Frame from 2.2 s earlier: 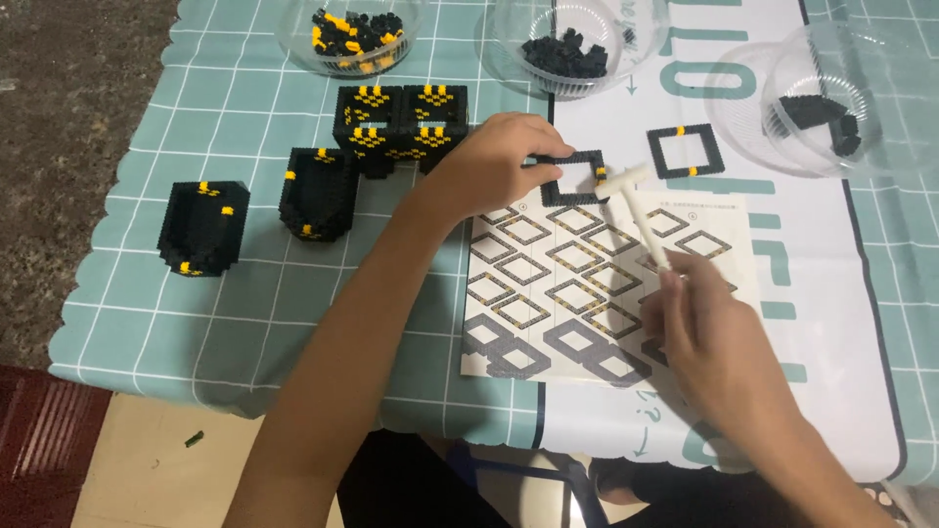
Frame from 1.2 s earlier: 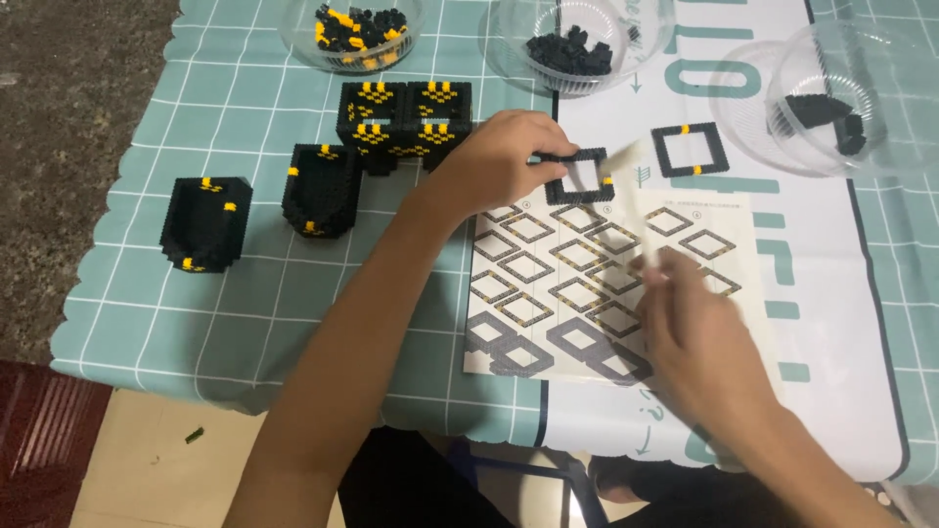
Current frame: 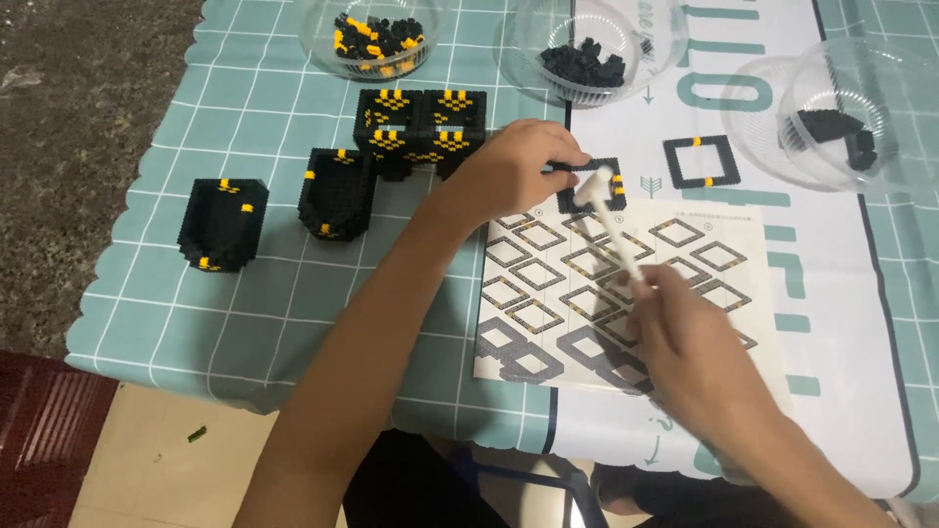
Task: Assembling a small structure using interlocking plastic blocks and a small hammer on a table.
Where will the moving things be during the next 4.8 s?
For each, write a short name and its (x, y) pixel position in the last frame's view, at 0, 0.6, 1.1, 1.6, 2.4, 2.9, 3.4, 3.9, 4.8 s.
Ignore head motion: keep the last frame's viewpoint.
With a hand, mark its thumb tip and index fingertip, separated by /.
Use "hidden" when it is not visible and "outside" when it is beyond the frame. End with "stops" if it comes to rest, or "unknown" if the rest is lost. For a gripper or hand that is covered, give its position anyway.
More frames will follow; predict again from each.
small white hammer: (612, 230) (621, 222) (600, 232) (601, 233) (663, 216) (680, 195) (652, 213) (642, 221) (653, 206)
left hand: (571, 177)/(586, 162) (573, 178)/(596, 153) (579, 181)/(592, 152) (577, 180)/(591, 151) (600, 175)/(598, 135) (591, 179)/(591, 150) stops
right hand: (645, 292)/(620, 301) (652, 286)/(631, 296) (632, 286)/(629, 318) (633, 293)/(643, 324) (688, 269)/(662, 286) (696, 266)/(673, 282) (675, 273)/(647, 281) (666, 272)/(671, 317) (682, 271)/(659, 282)

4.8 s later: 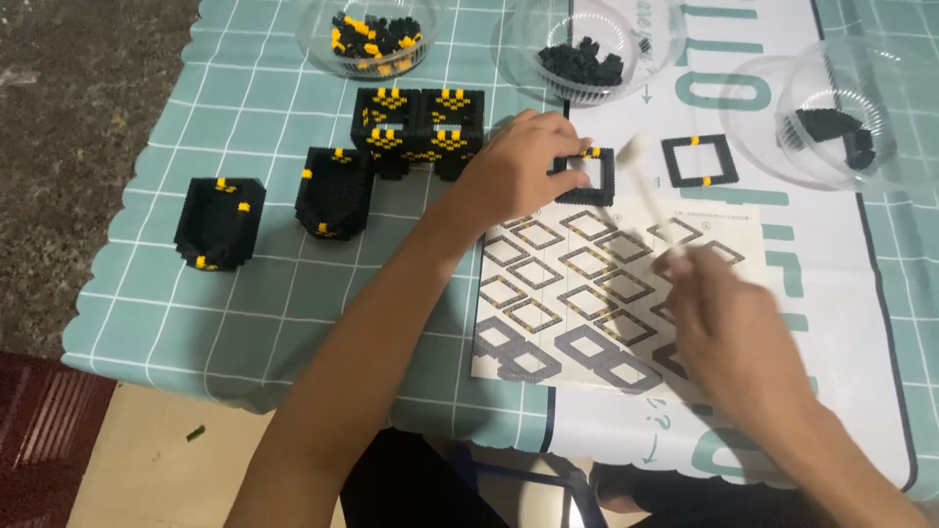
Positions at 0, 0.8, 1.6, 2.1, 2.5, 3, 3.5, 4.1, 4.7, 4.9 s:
small white hammer: (651, 204) (673, 196) (656, 215) (666, 204) (644, 227) (630, 255) (660, 234) (669, 230) (663, 182) (625, 215)
thick black and yellow square block frame: (584, 176) (583, 186) (572, 185) (584, 199) (590, 212) (590, 215) (591, 212) (587, 186) (582, 175) (581, 175)
left hand: (587, 175)/(590, 149) (569, 172)/(597, 147) (576, 151)/(585, 135) (568, 243)/(603, 169) (562, 192)/(580, 171) (575, 195)/(590, 185) (578, 194)/(582, 186) (562, 176)/(590, 136) (554, 156)/(581, 145) (553, 158)/(579, 150)
right hand: (680, 269)/(656, 280) (694, 268)/(668, 279) (677, 268)/(657, 284) (682, 263)/(652, 272) (673, 284)/(654, 304) (672, 317)/(644, 328) (677, 308)/(655, 311) (698, 283)/(672, 306) (692, 246)/(661, 269) (655, 262)/(636, 293)

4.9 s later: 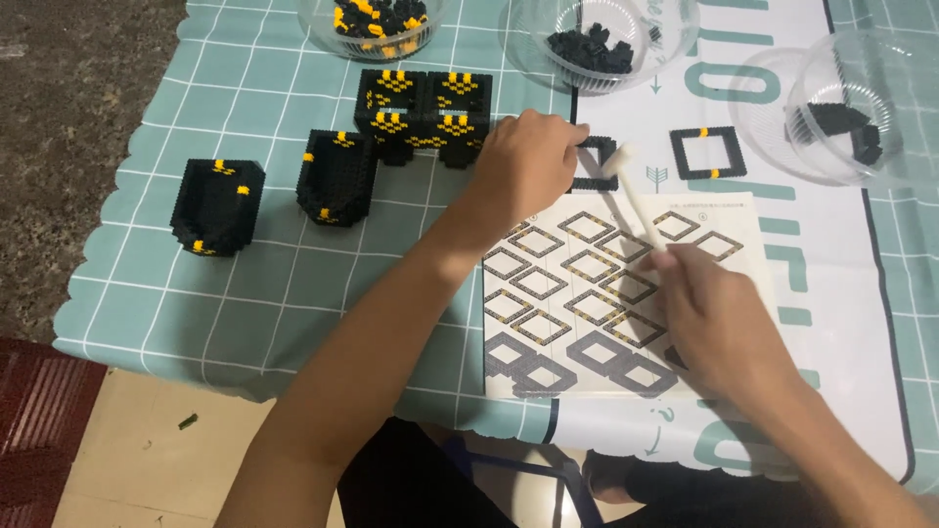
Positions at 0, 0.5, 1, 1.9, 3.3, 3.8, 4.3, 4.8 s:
small white hammer: (637, 204) (652, 178) (700, 153) (780, 74) hidden hidden hidden hidden
thick black and yellow square block frame: (590, 163) (590, 164) (590, 163) (600, 161) (691, 75) (708, 124) (697, 151) (677, 175)
thin black and yellow square block frame: (707, 153) (707, 153) (707, 153) (707, 153) (717, 155) (687, 181) (675, 183) (673, 191)
left hand: (562, 145)/(588, 137) (562, 143)/(587, 129) (565, 144)/(590, 137) (623, 190)/(601, 96) (675, 116)/(665, 35) (693, 156)/(694, 79) (672, 187)/(695, 105) (646, 211)/(695, 129)
right hand: (667, 252)/(645, 284) (678, 256)/(647, 264) (723, 218)/(682, 237) (791, 139)/(745, 156) (707, 185)/(724, 124) (674, 220)/(685, 154) (696, 211)/(688, 140) (692, 216)/(688, 134)

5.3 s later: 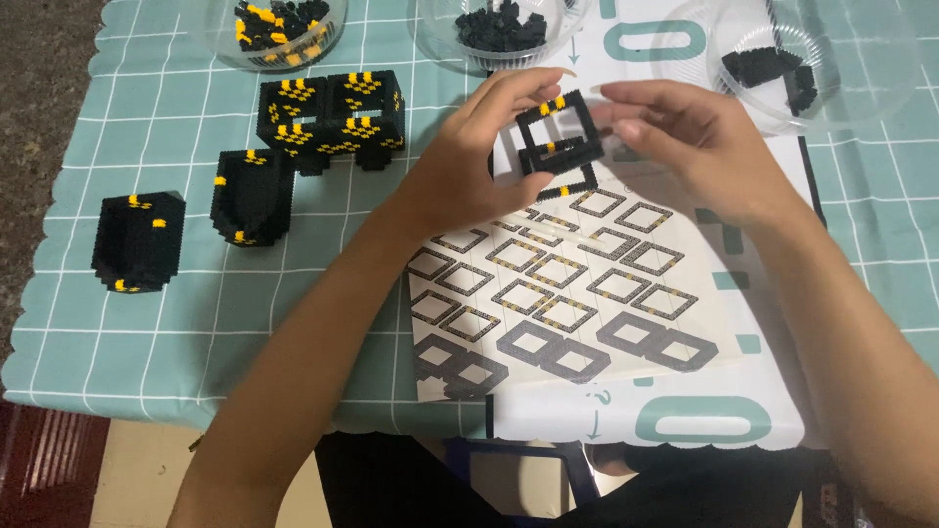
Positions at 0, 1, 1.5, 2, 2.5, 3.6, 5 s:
small white hammer: hidden (557, 125) (557, 125) hidden hidden (525, 160) (497, 105)
thick black and yellow square block frame: (559, 132) (558, 160) (557, 163) (554, 165) (575, 143) (603, 113) (582, 148)
thin black and yellow square block frame: (559, 173) (559, 171) (558, 173) (557, 173) (575, 152) (603, 122) (582, 159)
left hand: (543, 174)/(554, 78) (539, 208)/(549, 113) (538, 212)/(549, 123) (533, 207)/(550, 137) (547, 175)/(537, 139) (531, 251)/(514, 191) (481, 122)/(490, 96)
right hand: (620, 131)/(603, 93) (590, 193)/(574, 123) (585, 193)/(566, 131) (581, 191)/(560, 135) (586, 182)/(589, 109) (605, 154)/(627, 83) (601, 184)/(598, 123)

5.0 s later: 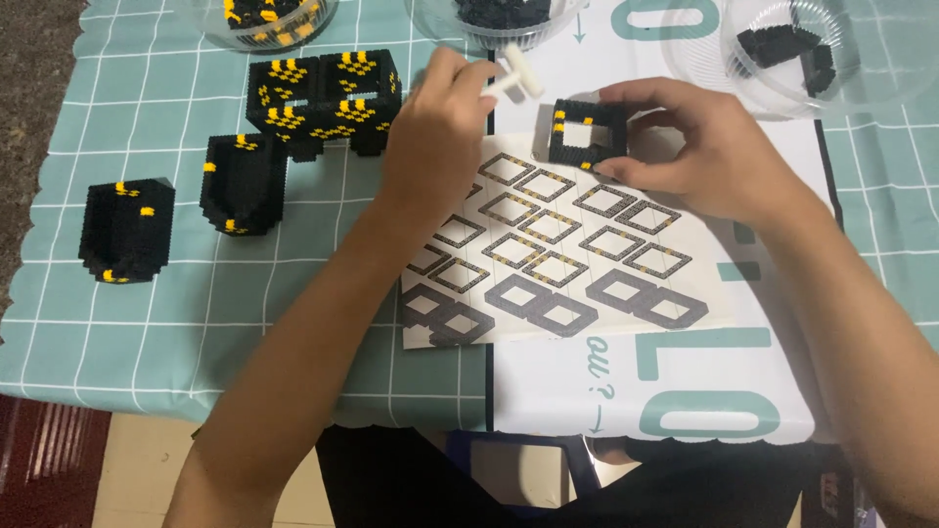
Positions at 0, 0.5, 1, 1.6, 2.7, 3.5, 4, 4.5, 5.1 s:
small white hammer: (499, 85) (527, 82) (536, 94) (517, 72) (507, 56) (537, 91) (550, 115) (547, 148) (562, 172)
left hand: (482, 103)/(492, 76) (506, 94)/(523, 81) (521, 102)/(537, 89) (520, 93)/(533, 71) (502, 85)/(525, 55) (515, 125)/(544, 105) (546, 137)/(559, 130) (509, 208)/(509, 162) (521, 222)/(524, 173)
right hand: (608, 170)/(606, 104) (596, 183)/(592, 110) (598, 192)/(592, 107) (605, 163)/(609, 92) (602, 183)/(593, 107) (608, 187)/(603, 115) (610, 186)/(602, 118) (610, 187)/(608, 120) (613, 193)/(611, 121)

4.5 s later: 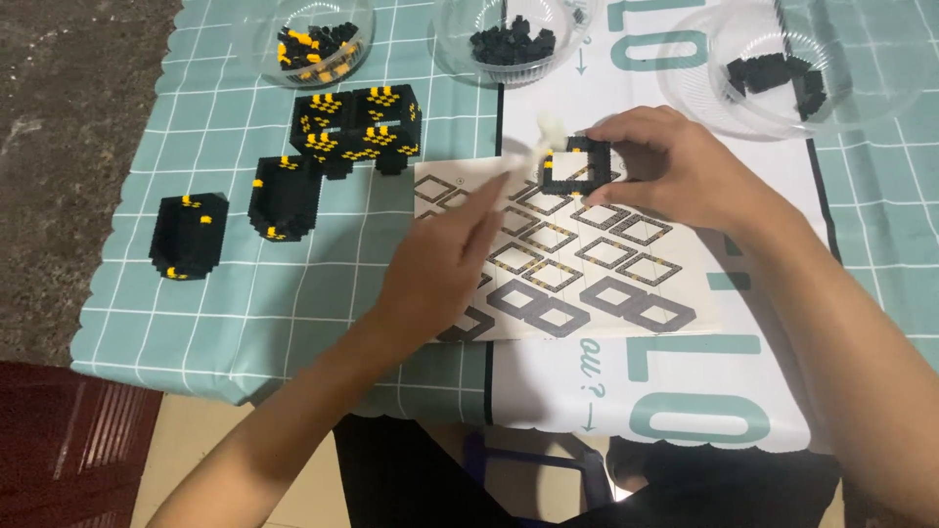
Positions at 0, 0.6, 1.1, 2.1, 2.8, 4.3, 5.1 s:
small white hammer: (528, 164) (543, 185) (566, 189) (555, 190) (545, 180) (543, 169) (553, 178)
left hand: (496, 214)/(500, 177) (510, 228)/(515, 187) (526, 235)/(546, 187) (514, 240)/(534, 188) (507, 228)/(526, 174) (505, 229)/(524, 168) (494, 241)/(530, 177)
right hand: (595, 200)/(593, 142) (598, 206)/(597, 144) (609, 219)/(597, 141) (605, 201)/(596, 174) (604, 202)/(583, 164) (608, 175)/(594, 161) (613, 170)/(589, 158)

